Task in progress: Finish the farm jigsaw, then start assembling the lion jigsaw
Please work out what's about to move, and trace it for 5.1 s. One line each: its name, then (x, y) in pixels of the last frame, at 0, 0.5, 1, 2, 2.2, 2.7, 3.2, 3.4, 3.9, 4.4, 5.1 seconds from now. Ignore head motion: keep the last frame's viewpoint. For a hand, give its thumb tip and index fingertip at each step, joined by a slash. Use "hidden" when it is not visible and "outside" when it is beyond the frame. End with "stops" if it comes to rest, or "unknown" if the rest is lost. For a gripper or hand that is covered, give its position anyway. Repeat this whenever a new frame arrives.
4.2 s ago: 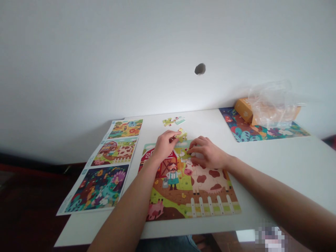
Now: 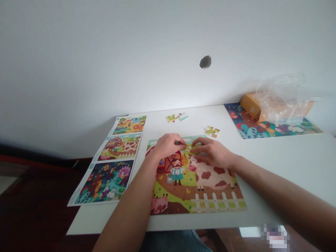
green jigsaw piece with white and red details: (212, 132) (212, 132) (212, 131) (202, 148) (202, 148) (204, 147) (217, 133) (217, 135) (213, 140) (205, 148) (205, 149)
left hand: (184, 146)/(185, 147) (186, 149)/(185, 149) (195, 157)/(199, 146) (194, 157)/(197, 146) stops
right hand: (196, 157)/(190, 154) (199, 154)/(194, 155) (212, 134)/(212, 129) (204, 146)/(200, 145) (204, 148)/(201, 146) (208, 152)/(205, 144) (216, 133)/(215, 130) (218, 132)/(216, 132) (215, 136)/(213, 137) (208, 144)/(208, 144) (207, 146)/(207, 147)

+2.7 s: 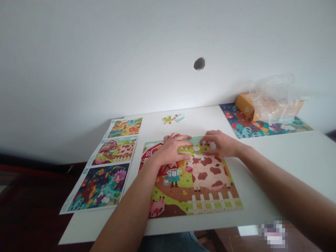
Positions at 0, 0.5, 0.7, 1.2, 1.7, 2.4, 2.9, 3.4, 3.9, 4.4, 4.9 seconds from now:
green jigsaw piece with white and red details: (200, 148) (212, 134) (212, 136) (209, 141) (200, 149) (200, 150) (200, 150) (200, 148) (212, 144) (213, 148) (212, 149)
right hand: (204, 153)/(201, 145) (212, 134)/(211, 131) (214, 133)/(212, 132) (211, 136)/(209, 137) (204, 145)/(205, 145) (204, 146)/(203, 148) (205, 142)/(197, 145) (203, 150)/(198, 142) (212, 142)/(215, 140) (208, 148)/(211, 144) (219, 155)/(211, 144)

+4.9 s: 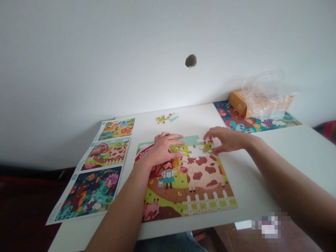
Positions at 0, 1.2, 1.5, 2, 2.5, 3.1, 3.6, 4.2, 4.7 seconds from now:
green jigsaw piece with white and red details: (206, 147) (207, 149) (205, 147) (201, 144) (197, 141) stops
yellow-green jigsaw piece with brown tips: (162, 119) (162, 119) (162, 119) (164, 118) (173, 126) (189, 139) (185, 135) (186, 139) (185, 143)
left hand: (182, 155)/(185, 145) (180, 153)/(183, 144) (168, 133)/(168, 124) (168, 121)/(164, 120) (166, 122)/(159, 119) (190, 137)/(191, 132) (183, 135)/(182, 134) (184, 140)/(182, 134) (184, 147)/(184, 139)
right hand: (213, 153)/(205, 142) (208, 149)/(204, 143) (206, 148)/(204, 143) (202, 145)/(199, 141) (199, 145)/(197, 141) (197, 141)/(194, 140) (192, 138)/(192, 137) (191, 145)/(186, 131) (191, 148)/(187, 141)

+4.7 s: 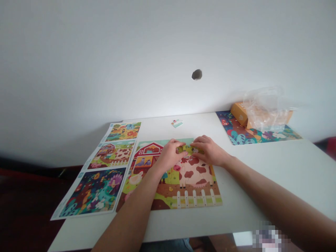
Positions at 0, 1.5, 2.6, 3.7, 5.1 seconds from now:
light blue corner jigsaw piece: (177, 123) (177, 123) (195, 129) (190, 147) (198, 138)
left hand: (187, 153)/(186, 145) (192, 161)/(195, 152) (187, 151)/(192, 145) (191, 143)/(188, 141) (192, 152)/(194, 143)
right hand: (193, 154)/(190, 147) (195, 148)/(191, 144) (199, 132)/(198, 129) (195, 146)/(191, 141) (196, 135)/(193, 132)

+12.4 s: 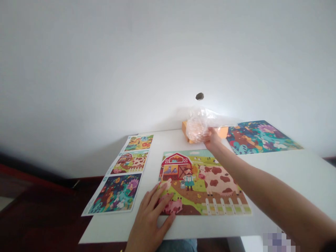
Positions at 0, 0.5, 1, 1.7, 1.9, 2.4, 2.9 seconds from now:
green jigsaw piece with white fence pattern: (207, 160) (207, 160) (207, 160) (214, 170) (213, 170) (214, 170) (209, 163)
green jigsaw piece with white and red details: hidden hidden hidden (233, 174) (232, 175) (233, 174) (226, 164)
yellow-green jigsaw piece with brown tips: (213, 161) (213, 161) (217, 166) (223, 174) (223, 174) (223, 174) (218, 165)
light blue corner jigsaw piece: (219, 153) (219, 153) (219, 153) (231, 165) (230, 165) (231, 165) (223, 156)
farm jigsaw puzzle: (198, 179) (198, 179) (198, 179) (204, 192) (203, 192) (204, 192) (202, 184)
orange box with clear plastic bag: (217, 126) (185, 131) (186, 134) stops
left hand: (169, 213)/(173, 194) (169, 213)/(174, 195) (170, 208)/(173, 191) (183, 234)/(181, 188) (182, 244)/(183, 191) (179, 228)/(183, 191) (181, 220)/(182, 187)

